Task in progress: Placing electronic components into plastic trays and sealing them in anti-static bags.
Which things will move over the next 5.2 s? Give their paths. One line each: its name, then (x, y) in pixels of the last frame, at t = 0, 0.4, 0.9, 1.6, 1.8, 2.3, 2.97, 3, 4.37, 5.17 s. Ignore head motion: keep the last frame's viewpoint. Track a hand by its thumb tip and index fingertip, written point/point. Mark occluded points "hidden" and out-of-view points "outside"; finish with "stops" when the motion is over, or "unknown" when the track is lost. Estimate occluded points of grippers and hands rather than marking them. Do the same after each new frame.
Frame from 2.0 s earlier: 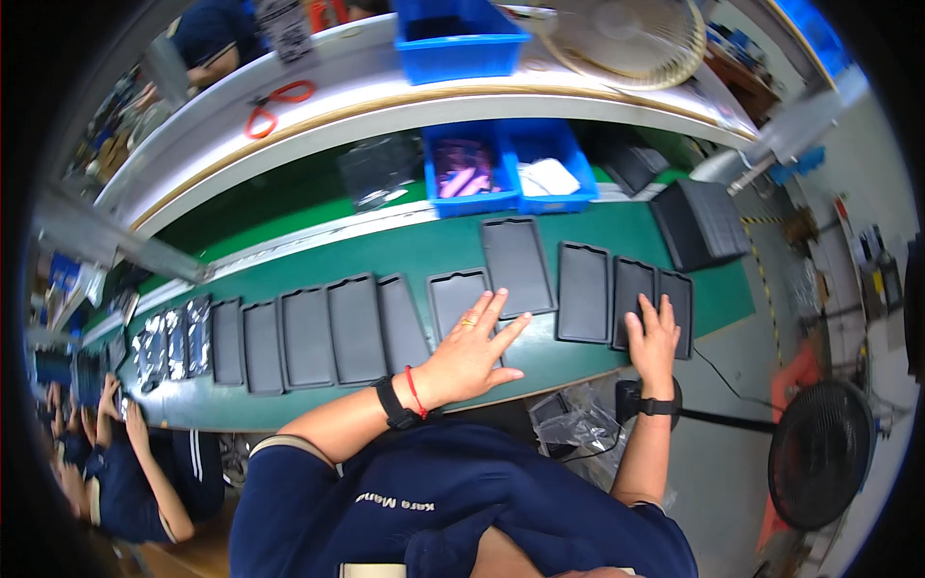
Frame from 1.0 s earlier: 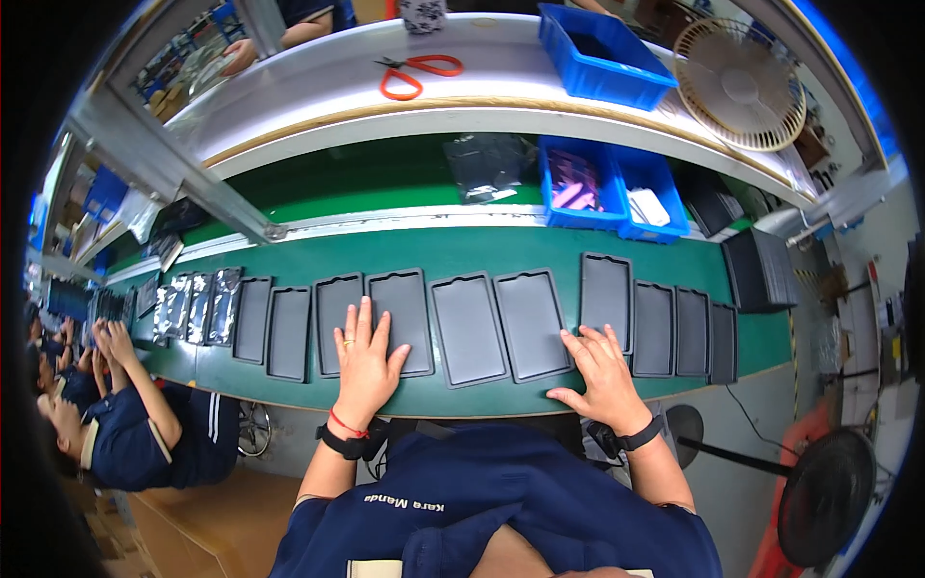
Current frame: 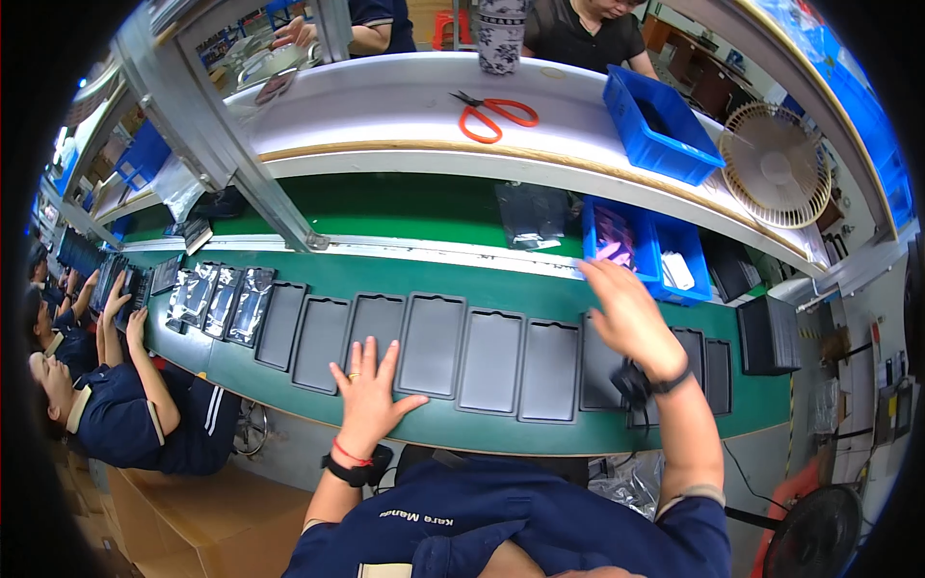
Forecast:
stack of pink adhesive strip sheets: hidden hidden hidden hidden hidden (607, 251) (613, 253) (613, 253) (289, 395) (308, 377)
left hand: (423, 404)/(394, 346) (409, 390)/(379, 344) (415, 380)/(403, 350) (429, 385)/(422, 362) (430, 387)/(424, 366) (433, 391)/(429, 370) (439, 391)/(436, 372) (441, 391)/(438, 372) (290, 392)/(286, 371) (310, 373)/(312, 352)
right hand: (603, 307)/(593, 265) (619, 252)/(624, 220) (617, 265)/(615, 222) (612, 268)/(618, 239) (621, 252)/(615, 229) (614, 268)/(600, 234) (620, 270)/(607, 244) (622, 268)/(609, 242) (296, 314)/(305, 280) (368, 335)/(375, 322)

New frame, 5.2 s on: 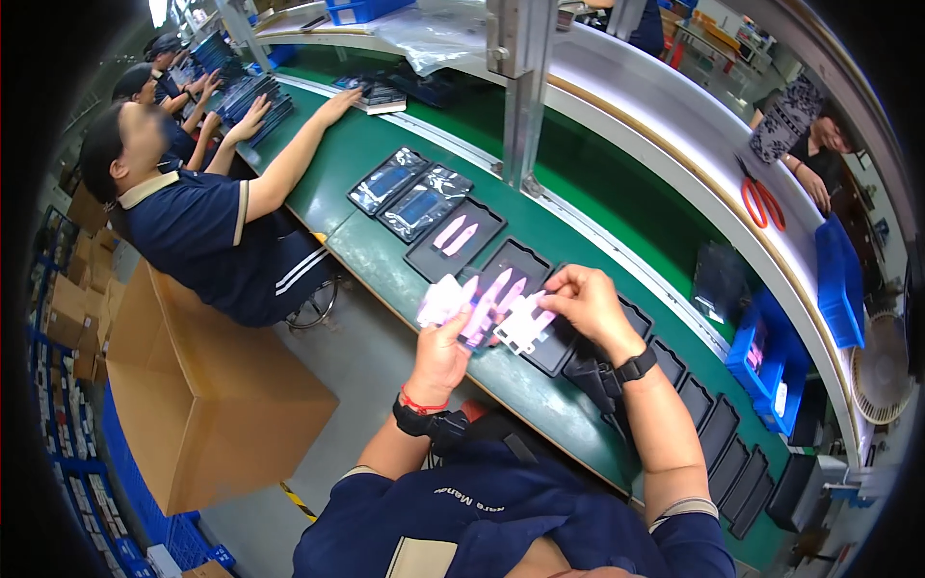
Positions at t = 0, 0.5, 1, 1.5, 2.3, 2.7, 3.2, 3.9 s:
black plastic tray: (678, 423) (678, 423) (678, 423) (683, 408) (674, 400) stops
stack of pink adhesive strip sheets: (460, 308) (528, 328) (598, 346) (639, 366) (687, 405) (707, 432) (717, 445) (755, 353)
pink adhesive strip sheet: (523, 322) (558, 317) stops
pink adhesive strip sheet: hidden hidden (661, 369) (648, 401) stops
pink adhesive strip sheet: hidden hidden hidden hidden (715, 430) hidden hidden (729, 447)
pink adhesive strip sheet: hidden hidden hidden hidden hidden (711, 448) (719, 481) (719, 481)
left hand: (468, 307)/(475, 286) (546, 341)/(553, 315) (604, 363)/(613, 347) (643, 389)/(649, 378) (687, 418)/(693, 405) (704, 446)/(713, 433) (717, 462)/(723, 452) (750, 364)/(758, 353)
right hand: (541, 303)/(552, 295) (612, 335)/(616, 319) (651, 360)/(663, 359) (654, 426)/(665, 419) (703, 422)/(704, 425) (710, 451)/(712, 454) (737, 472)/(738, 472) (758, 516)/(758, 515)

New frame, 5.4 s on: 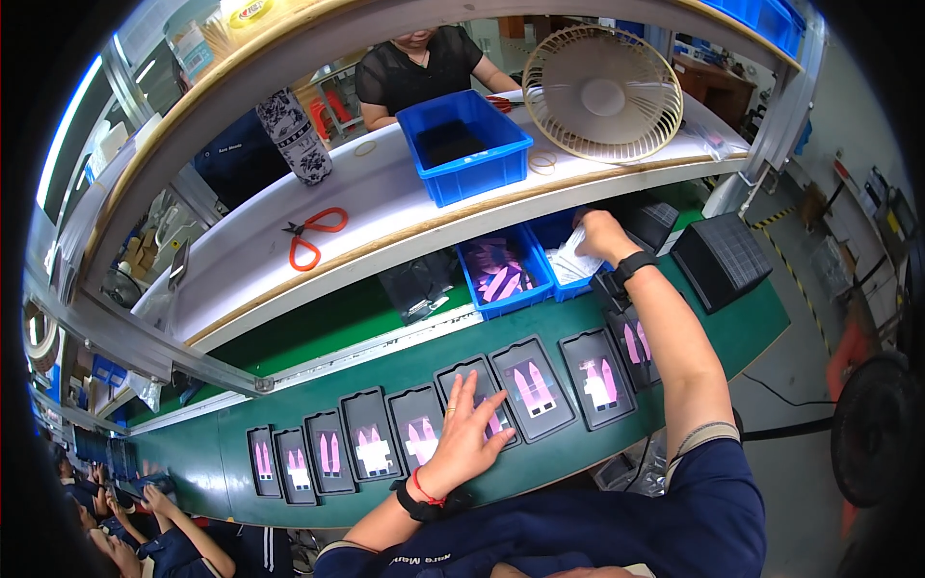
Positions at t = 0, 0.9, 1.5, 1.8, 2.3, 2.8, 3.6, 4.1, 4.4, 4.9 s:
stack of white paper cards: (574, 254) (399, 415) (290, 504) (282, 503) (298, 480) (307, 472) (355, 446) (402, 427) (448, 411) (493, 403)
white paper card: hidden hidden hidden hidden (306, 482) (316, 477) (332, 469) stops
white paper card: hidden hidden hidden hidden hidden (331, 467) (352, 461) (366, 457) stops
white paper card: hidden hidden hidden hidden hidden hidden hidden hidden (467, 414) (496, 401)
left hand: (509, 434)/(504, 396) (389, 425)/(396, 403) (294, 501)/(288, 493) (280, 500)/(281, 488) (304, 479)/(301, 465) (319, 471)/(311, 457) (364, 443)/(360, 424) (409, 427)/(415, 409) (461, 412)/(460, 395) (517, 409)/(518, 396)
right hand: (582, 254)/(581, 226) (412, 395)/(407, 386) (271, 455)/(279, 440) (295, 460)/(303, 453) (305, 466)/(311, 462) (335, 449)/(337, 435) (422, 422)/(428, 417) (473, 396)/(479, 389) (474, 402)/(479, 397) (513, 399)/(521, 392)

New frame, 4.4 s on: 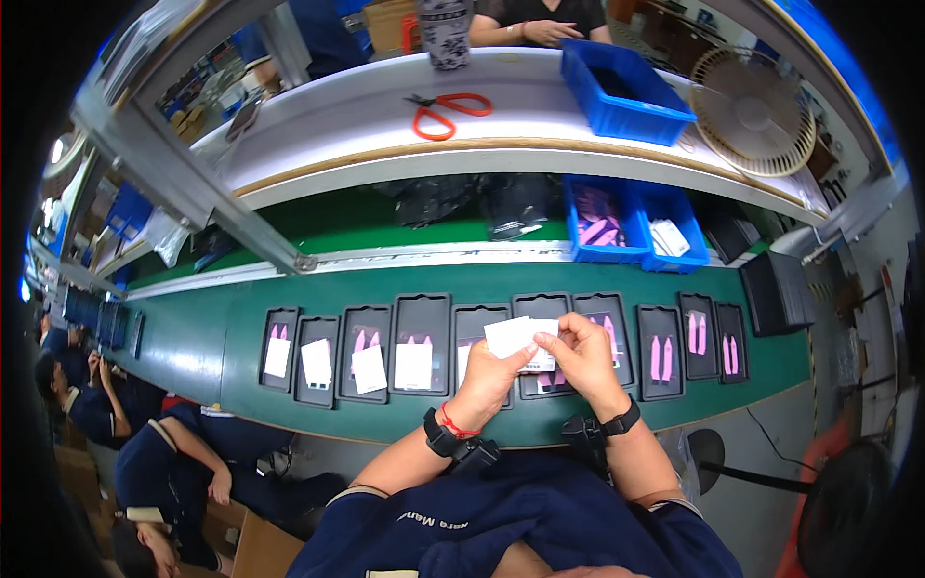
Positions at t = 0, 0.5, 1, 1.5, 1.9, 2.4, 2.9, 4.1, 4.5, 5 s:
stack of white paper cards: (513, 340) (561, 345) (609, 352) hidden hidden hidden hidden hidden hidden hidden
white paper card: (541, 347) (565, 343) (585, 340) stops
white paper card: hidden (577, 347) (613, 352) (645, 355) stops
white paper card: hidden hidden hidden hidden hidden (673, 220) hidden (720, 338) (715, 347) (706, 352)
left hand: (529, 344)/(529, 327) (584, 358)/(585, 345) (618, 362)/(622, 358) (575, 400)/(583, 359) (560, 410)/(567, 356) (550, 406)/(561, 351) (554, 409)/(565, 356) (548, 408)/(563, 354) (458, 302)/(455, 249) (395, 191)/(404, 173)
right hand: (541, 339)/(546, 336) (582, 347)/(589, 342) (640, 350)/(652, 343) (695, 279)/(709, 273) (663, 241)/(661, 244) (682, 236)/(681, 237) (669, 225)/(671, 229) (718, 346)/(723, 345) (715, 352)/(718, 350) (602, 321)/(604, 288)

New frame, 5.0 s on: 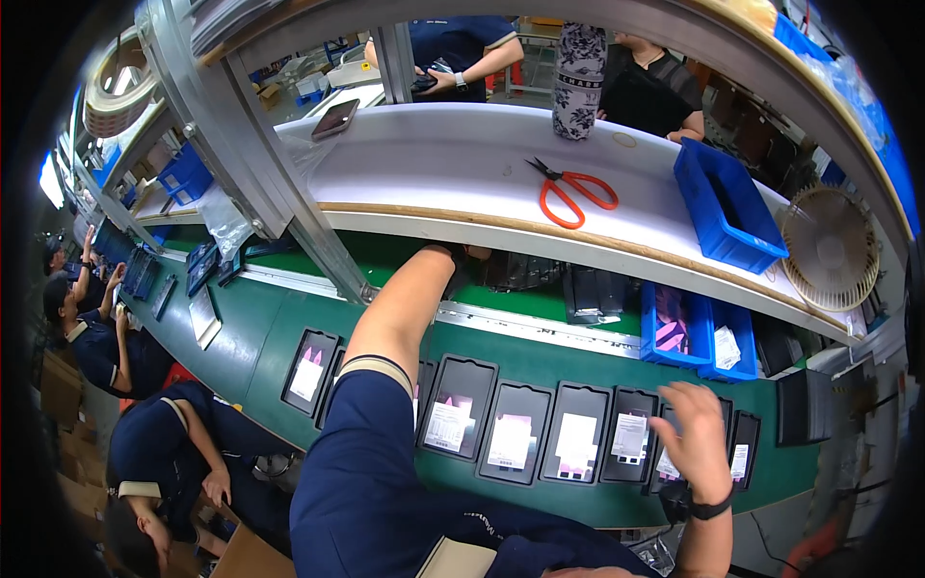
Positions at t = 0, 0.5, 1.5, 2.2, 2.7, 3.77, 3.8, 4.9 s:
silver anti-static bag with component: hidden (443, 271) (313, 356) hidden hidden (304, 364) stops
silver anti-static bag with component: hidden (489, 274) (348, 377) (350, 389) stops
silver anti-static bag with component: hidden hidden hidden (416, 294) (405, 295) (389, 404) stops
silver anti-static bag with component: hidden hidden hidden (470, 291) (456, 294) (450, 410) stops
silver anti-static bag with component: hidden hidden hidden hidden hidden (422, 302) (425, 301) (511, 438)
silver anti-static bag with component: hidden hidden hidden hidden hidden (462, 295) (464, 295) (585, 442)
left hand: (480, 238)/(491, 221) (411, 288)/(429, 273) (317, 403)/(309, 370) (384, 340)/(416, 292) (385, 318)/(400, 295) (412, 337)/(428, 292) (414, 333)/(429, 288) (509, 398)/(521, 345)
right hand: (660, 424)/(672, 394) (514, 293)/(491, 263) (332, 427)/(348, 395) (467, 261)/(469, 234) (450, 229)/(456, 207) (489, 311)/(458, 289) (486, 311)/(458, 291) (549, 303)/(522, 268)

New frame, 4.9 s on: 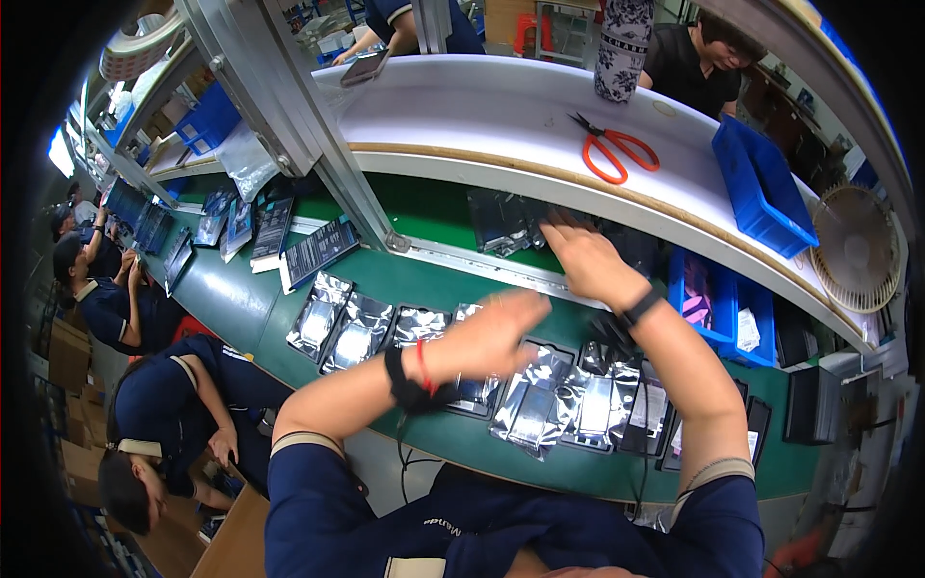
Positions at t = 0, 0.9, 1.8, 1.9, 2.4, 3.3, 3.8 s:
silver anti-static bag with component: (556, 231) (660, 387) (635, 404) stops
silver anti-static bag with component: (502, 221) (557, 276) (670, 411) (660, 418) (660, 418) (660, 418) hidden
silver anti-static bag with component: hidden hidden hidden hidden (483, 224) (656, 416) (702, 401)
silver anti-static bag with component: hidden hidden hidden hidden hidden (722, 358) (737, 419)
left hand: (526, 359)/(541, 305) (526, 305)/(559, 275) (672, 457)/(687, 405) (612, 368)/(627, 327) (464, 233)/(471, 211) (627, 451)/(660, 423) (697, 466)/(708, 408)
right hand: (571, 264)/(547, 227) (674, 410)/(667, 386) (725, 431)/(745, 429) (721, 431)/(742, 430) (626, 349)/(638, 316) (719, 392)/(725, 371) (710, 460)/(727, 432)

